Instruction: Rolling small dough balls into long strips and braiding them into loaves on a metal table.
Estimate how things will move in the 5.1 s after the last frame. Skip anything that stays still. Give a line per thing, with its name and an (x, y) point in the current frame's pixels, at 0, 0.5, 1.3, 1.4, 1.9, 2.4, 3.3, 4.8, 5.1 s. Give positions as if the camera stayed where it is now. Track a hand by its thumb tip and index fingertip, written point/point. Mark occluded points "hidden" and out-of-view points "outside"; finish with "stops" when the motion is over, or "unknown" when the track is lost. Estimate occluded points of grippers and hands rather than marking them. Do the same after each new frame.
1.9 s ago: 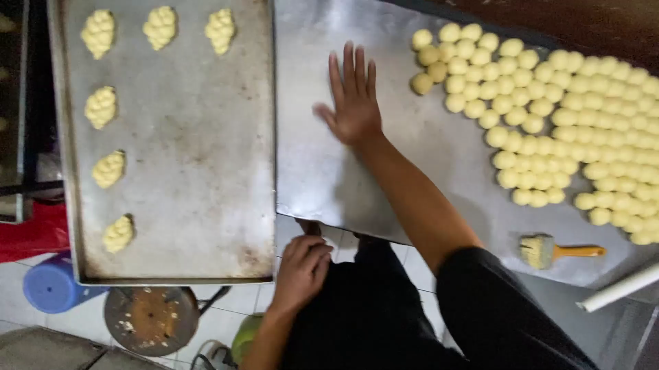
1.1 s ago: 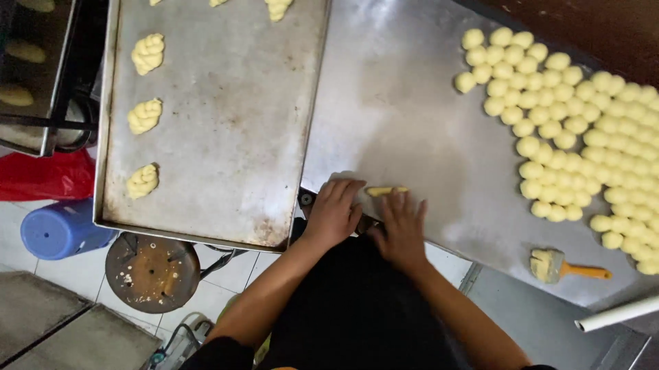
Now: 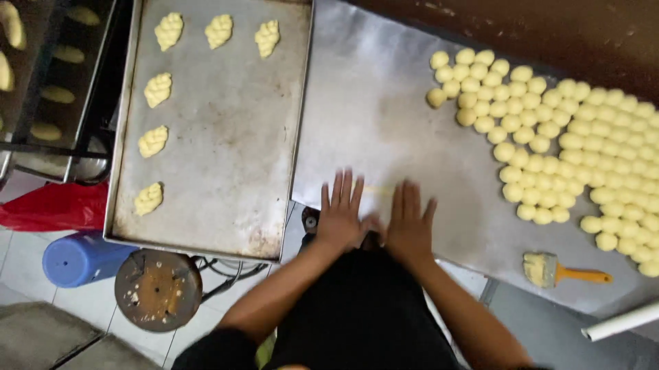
yellow dough strip: (377, 190) (379, 182) (356, 173) (353, 163) stops
yellow dough strip: (510, 175) (510, 175) (510, 175) (510, 175) (510, 175) (510, 175) hidden (402, 209) (408, 186)
left hand: (374, 217)/(360, 178) (368, 196)/(351, 160) (339, 205)/(333, 195) (336, 202)/(334, 196) (339, 231)/(337, 204) (353, 230)/(349, 225) (330, 231)/(335, 227) (384, 217)/(390, 206) (413, 201)/(402, 164)
right hand: (374, 219)/(398, 187) (386, 198)/(416, 171) (376, 144)/(376, 143) (368, 134)/(367, 134) (408, 157)/(413, 149) (466, 209)/(474, 205) (363, 186)/(370, 157) (425, 232)/(424, 223) (410, 192)/(437, 164)

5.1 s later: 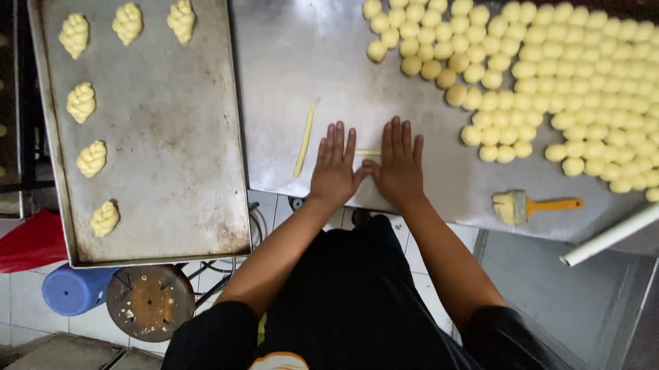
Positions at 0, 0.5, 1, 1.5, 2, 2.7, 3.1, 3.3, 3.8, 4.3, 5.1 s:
yellow dough strip: (368, 152) (379, 164) (349, 156) (317, 141) stops
yellow dough strip: (456, 96) (456, 96) (456, 96) (456, 96) (413, 125) (355, 166) (365, 174) (369, 178) (381, 180) (391, 159) (375, 166)
left hand: (370, 168)/(351, 131) (347, 178)/(353, 152) (329, 181)/(327, 176) (335, 195)/(327, 176) (317, 203)/(322, 185) (298, 209)/(302, 194) (326, 190)/(330, 173) (340, 181)/(342, 159) (356, 185)/(359, 178) (386, 211)/(371, 164) (345, 185)/(345, 180)
right hand: (366, 159)/(388, 125) (403, 174)/(416, 143) (369, 129)/(370, 131) (311, 100)/(327, 87) (433, 112)/(435, 94) (337, 169)/(358, 134) (334, 97)/(366, 55) (341, 220)/(356, 179) (410, 193)/(408, 181) (386, 208)/(410, 174) (398, 149)/(402, 147)

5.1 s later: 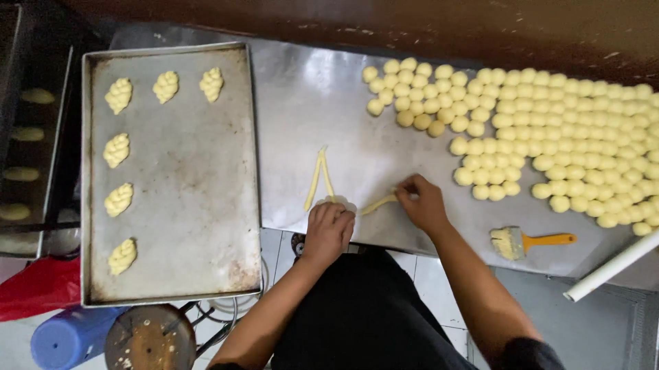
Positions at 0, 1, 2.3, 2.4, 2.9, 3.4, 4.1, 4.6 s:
yellow dough strip: (314, 180) (314, 180) (309, 147) (310, 143) hidden hidden hidden hidden
yellow dough strip: (327, 178) (327, 178) (326, 142) (318, 142) hidden hidden hidden hidden
yellow dough strip: (378, 203) (317, 186) (311, 189) (311, 189) hidden hidden hidden hidden
left hand: (352, 220)/(352, 216) (314, 220)/(315, 213) (295, 137)/(289, 140) (299, 129)/(294, 130) (299, 162)/(295, 146) (318, 189)/(317, 184) (352, 195)/(351, 188) (281, 159)/(275, 150)
right hand: (398, 188)/(402, 186) (322, 153)/(324, 153) (338, 134)/(340, 123) (321, 138)/(320, 132) (282, 198)/(283, 195) (333, 150)/(338, 148) (348, 166)/(345, 158) (282, 189)/(282, 169)

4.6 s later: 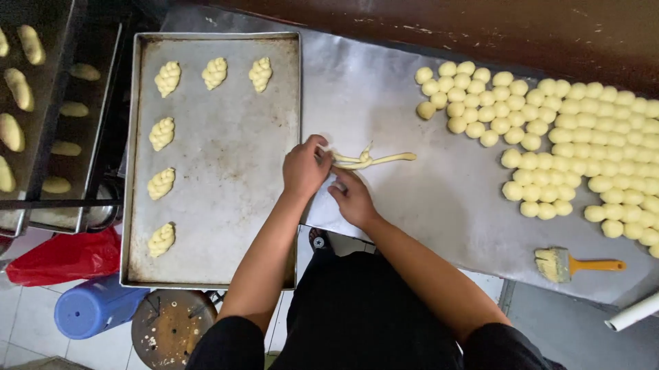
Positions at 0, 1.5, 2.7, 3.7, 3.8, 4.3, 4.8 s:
left hand: (330, 155)/(325, 146) (347, 170)/(342, 163) (363, 203)/(370, 192) (364, 206)/(370, 195) (361, 208)/(369, 195) (359, 212)/(367, 201) (371, 193)/(364, 196)
right hand: (328, 186)/(329, 165) (346, 198)/(342, 185) (383, 191)/(383, 183) (375, 214)/(367, 204) (378, 204)/(377, 195) (373, 199)/(366, 193) (385, 155)/(376, 145)

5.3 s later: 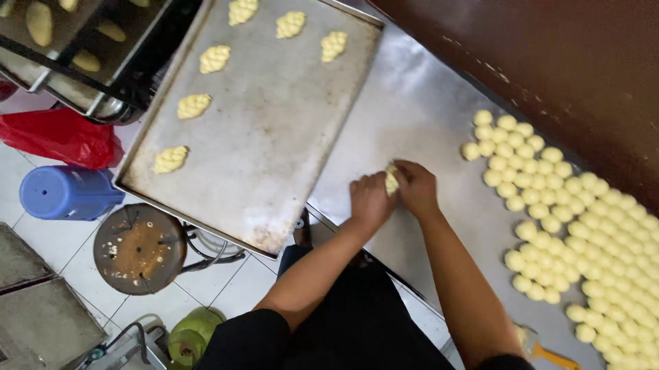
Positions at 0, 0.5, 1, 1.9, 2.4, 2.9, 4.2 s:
braided dough loaf: (391, 180) (271, 83) (264, 70) stops
yellow dough strip: (526, 230) (526, 230) (526, 230) (411, 218) hidden hidden hidden
left hand: (398, 192)/(383, 176) (266, 90)/(250, 60) (245, 127)/(233, 123) (372, 244)/(380, 240) (348, 244)/(355, 239) (344, 237)/(350, 232) (407, 243)/(413, 202)
right hand: (394, 171)/(394, 163) (281, 79)/(285, 64) (347, 152)/(348, 145) (410, 247)/(410, 236) (394, 155)/(430, 134) (388, 159)/(419, 138) (397, 240)/(407, 206)

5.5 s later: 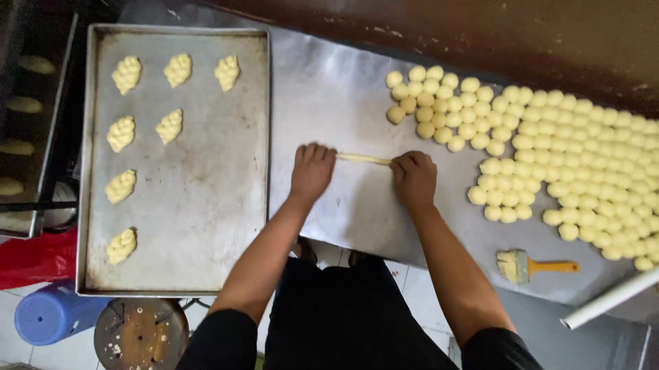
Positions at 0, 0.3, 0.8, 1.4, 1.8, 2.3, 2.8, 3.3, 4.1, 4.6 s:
yellow dough strip: (364, 158) (340, 183) (316, 183) stops
small yellow dough ball: (477, 195) (477, 195) (477, 195) (477, 195) (477, 195) (477, 195) (477, 195) (477, 195) (477, 195) (375, 224)
pastry brush with orange handle: (530, 266) (530, 266) (530, 266) (530, 260) (432, 234) (371, 204) (413, 211) (547, 266) (534, 259) (534, 259)
left hand: (332, 160)/(334, 153) (320, 206)/(321, 199) (315, 242)/(311, 221) (336, 239)/(345, 219) (318, 240)/(324, 224) (288, 251)/(294, 235) (305, 250)/(310, 238) (332, 243)/(337, 230) (300, 249)/(305, 236) (291, 251)/(298, 237)
right hand: (393, 163)/(395, 162) (352, 158)/(343, 153) (338, 134)/(349, 133) (539, 251)/(551, 274) (436, 230)/(432, 229) (399, 198)/(382, 200) (419, 221)/(418, 222) (556, 259)/(568, 270) (340, 250)/(339, 227) (330, 244)/(350, 205)

